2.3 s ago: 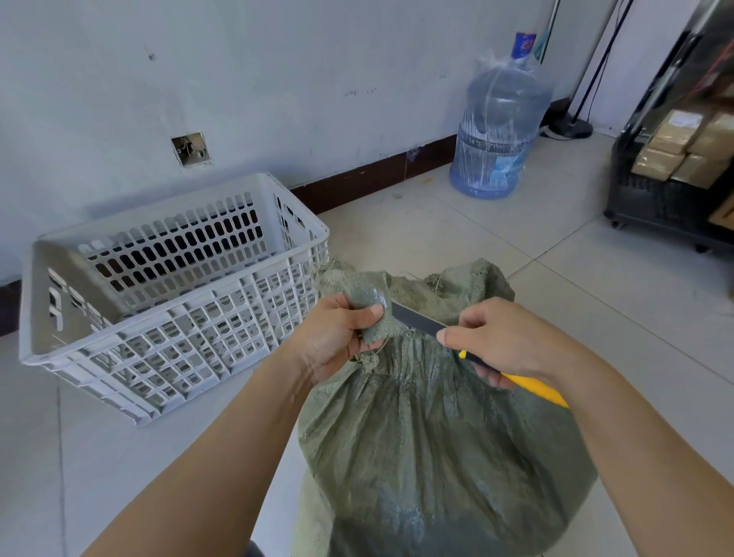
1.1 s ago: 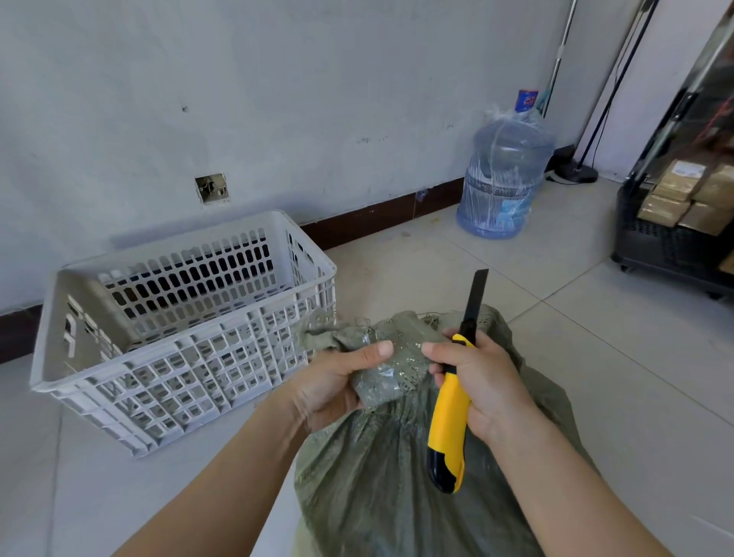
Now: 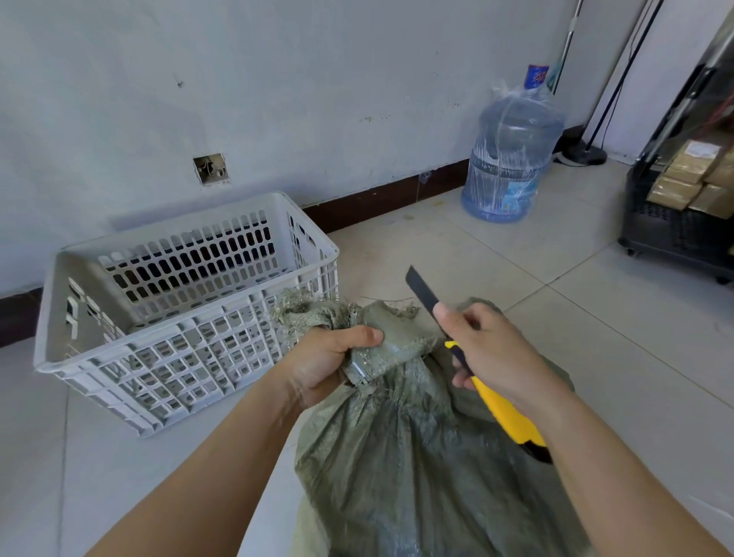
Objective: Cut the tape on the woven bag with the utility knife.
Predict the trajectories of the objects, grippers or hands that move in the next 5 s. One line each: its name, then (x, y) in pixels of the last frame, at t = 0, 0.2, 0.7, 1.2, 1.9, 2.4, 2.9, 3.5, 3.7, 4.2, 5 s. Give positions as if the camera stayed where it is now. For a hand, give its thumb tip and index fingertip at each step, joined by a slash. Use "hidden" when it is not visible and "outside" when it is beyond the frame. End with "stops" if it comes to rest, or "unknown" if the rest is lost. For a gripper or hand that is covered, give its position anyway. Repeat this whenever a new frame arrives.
yellow and black utility knife: (484, 385) (490, 393) (514, 399) (519, 402) (468, 408) (508, 387) (483, 401) (467, 375) (447, 375) (439, 392) (480, 401)
left hand: (382, 344)/(390, 340) (380, 344)/(391, 336) (372, 341)/(388, 336) (369, 335)/(385, 329) (367, 326)/(380, 321) (414, 388)/(417, 381) (393, 363)/(401, 356) (346, 310)/(296, 305) (417, 326)/(421, 373) (387, 309)/(396, 315) (385, 309)/(395, 312)
right hand: (432, 306)/(446, 335) (421, 336)/(454, 365) (427, 355)/(467, 376) (431, 357)/(469, 379) (408, 342)/(422, 376) (467, 314)/(471, 341) (447, 353)/(459, 354) (452, 319)/(456, 319) (435, 309)/(439, 315) (410, 326)/(412, 333) (421, 328)/(436, 364)

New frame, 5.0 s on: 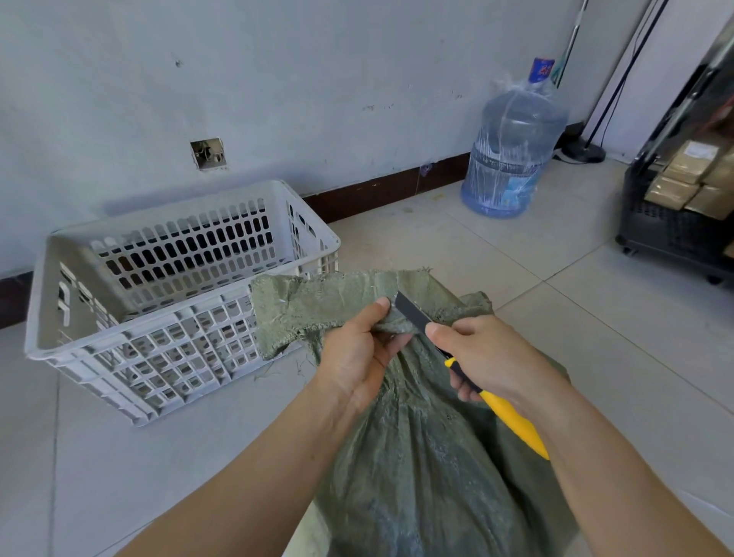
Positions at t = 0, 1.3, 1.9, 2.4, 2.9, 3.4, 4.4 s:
green woven bag: (427, 436) (420, 437) (428, 446) (427, 442) (428, 440) (419, 424) (430, 431)
yellow and black utility knife: (487, 395) (465, 401) (463, 405) (495, 387) (477, 388) (472, 389) (450, 381)
left hand: (391, 301)/(402, 305) (387, 300)/(400, 304) (391, 316)/(405, 318) (406, 335)/(415, 333) (398, 308)/(400, 310) (373, 313)/(364, 296) (401, 311)/(415, 309)
right hand: (428, 321)/(444, 357) (421, 315)/(431, 353) (417, 327)/(424, 361) (463, 307)/(462, 336) (448, 337)/(463, 338) (447, 332)/(459, 337) (426, 315)/(431, 319)

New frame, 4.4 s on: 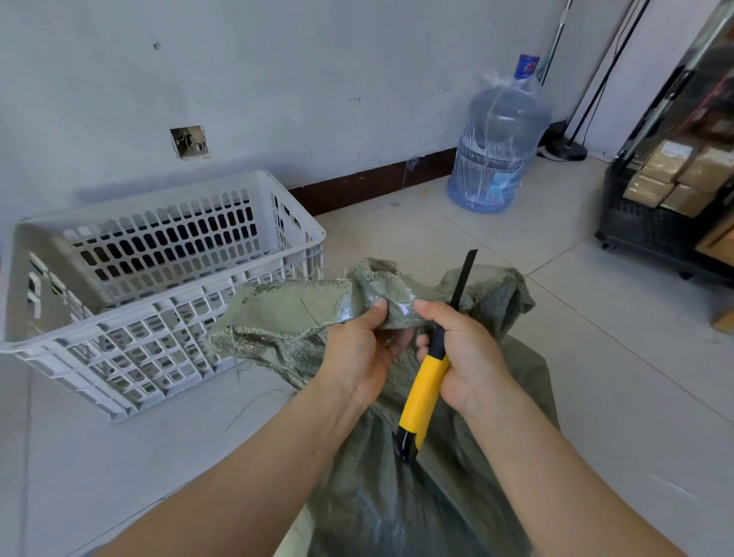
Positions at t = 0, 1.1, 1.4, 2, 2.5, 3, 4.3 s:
green woven bag: (413, 419) (413, 412) (415, 409) (418, 410) (417, 410) (423, 412) (427, 431)
yellow and black utility knife: (432, 370) (455, 365) (455, 364) (457, 360) (458, 362) (439, 368) (491, 363)
left hand: (385, 301)/(399, 300) (400, 306)/(407, 308) (376, 290)/(395, 292) (389, 287)/(400, 292) (396, 300)/(400, 299) (418, 309)/(427, 319) (392, 302)/(411, 303)
right hand: (409, 305)/(415, 310) (445, 301)/(449, 307) (450, 306)/(461, 313) (455, 295)/(463, 301) (455, 294)/(463, 302) (419, 308)/(424, 317) (432, 350)/(441, 332)

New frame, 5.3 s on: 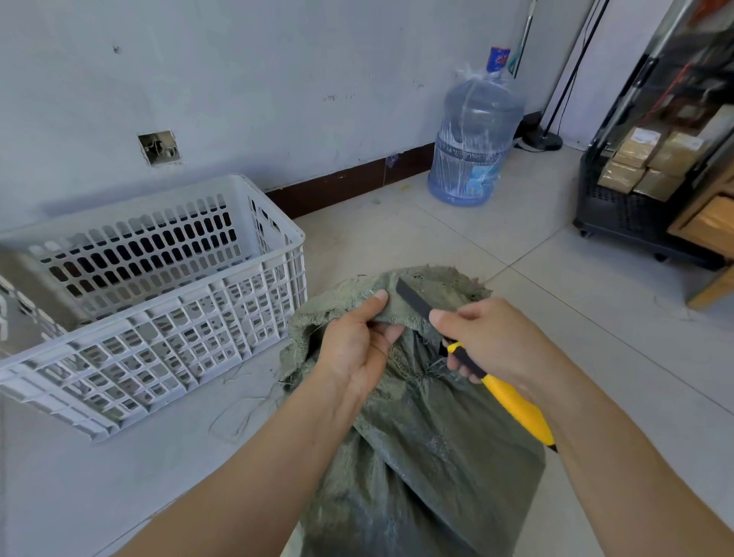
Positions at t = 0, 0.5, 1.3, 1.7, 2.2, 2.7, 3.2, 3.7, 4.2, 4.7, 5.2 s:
yellow and black utility knife: (486, 377) (486, 390) (454, 392) (449, 389) (451, 375) (487, 390) (470, 382) (454, 381) (443, 381) (466, 372) (454, 377)
left hand: (389, 297)/(398, 294) (389, 290)/(402, 291) (391, 286)/(405, 292) (391, 293)/(404, 297) (396, 309)/(409, 310) (395, 314)/(412, 315) (372, 301)/(373, 302) (376, 308)/(387, 307) (398, 312)/(404, 316) (386, 305)/(394, 306) (400, 310)/(406, 311)
right hand: (431, 309)/(446, 343) (428, 321)/(444, 356) (413, 314)/(417, 345) (409, 313)/(415, 343) (419, 321)/(426, 355) (440, 306)/(453, 342) (436, 338)/(447, 327) (431, 312)/(439, 322) (424, 319)/(437, 315) (442, 316)/(452, 313) (418, 328)/(431, 325)

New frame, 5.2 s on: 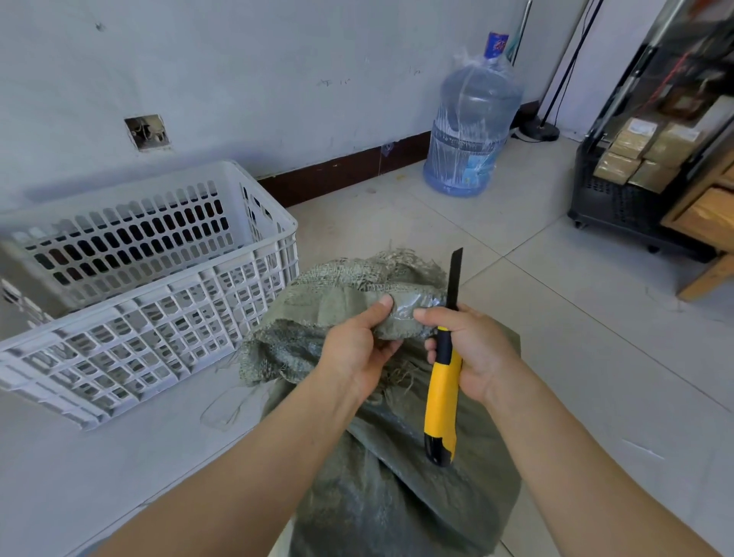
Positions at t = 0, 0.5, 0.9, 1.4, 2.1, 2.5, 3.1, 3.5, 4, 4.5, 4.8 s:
green woven bag: (396, 411) (397, 412) (398, 410) (398, 409) (397, 408) (395, 410) (393, 409) (397, 415) (399, 413) (405, 411) (403, 395)
yellow and black utility knife: (445, 365) (460, 365) hidden (461, 388) (455, 400) (442, 407) (415, 412) (494, 386) (468, 368) hidden hidden
left hand: (392, 298)/(398, 300) (411, 322)/(413, 309) (393, 304)/(388, 301) (377, 289)/(380, 290) (372, 283)/(374, 287) (368, 283)/(371, 286) (379, 291)/(386, 296) (393, 319)/(389, 312) (398, 297)/(401, 297) (453, 349)/(446, 371) (359, 294)/(363, 273)
right hand: (410, 316)/(423, 313) (421, 302)/(430, 306) (437, 273)/(462, 310) (413, 316)/(428, 343) (403, 322)/(414, 349) (404, 317)/(421, 349) (402, 306)/(418, 343) (469, 289)/(468, 315) (412, 308)/(425, 307) (459, 269)/(483, 262) (487, 247)/(515, 239)

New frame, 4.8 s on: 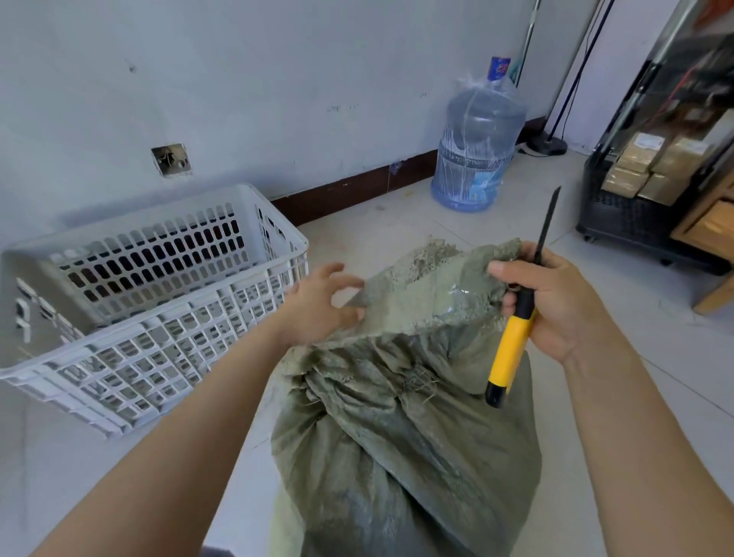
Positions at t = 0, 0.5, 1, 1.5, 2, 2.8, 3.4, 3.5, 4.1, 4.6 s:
green woven bag: (407, 408) (416, 425) (445, 450) (439, 379) (421, 307) (431, 318) (411, 343) (415, 348) (431, 375) (436, 394)
yellow and black utility knife: (521, 316) (666, 452) outside stops
left hand: (365, 311)/(369, 291) (381, 268)/(362, 270) (494, 324)/(486, 319) (376, 278)/(362, 266) (309, 155)/(305, 143) (411, 231)/(406, 224) (436, 220)/(447, 200) (440, 218)/(453, 193) (455, 260)/(452, 244) (467, 280)/(469, 269)
right hand: (484, 267)/(509, 260) (531, 362)/(537, 381) (543, 369)/(560, 334) (550, 224)/(567, 198) (622, 151)/(620, 123) (609, 149)/(595, 123) (451, 183)/(457, 184) (456, 188)/(459, 185) (479, 209)/(518, 205) (470, 269)/(478, 273)

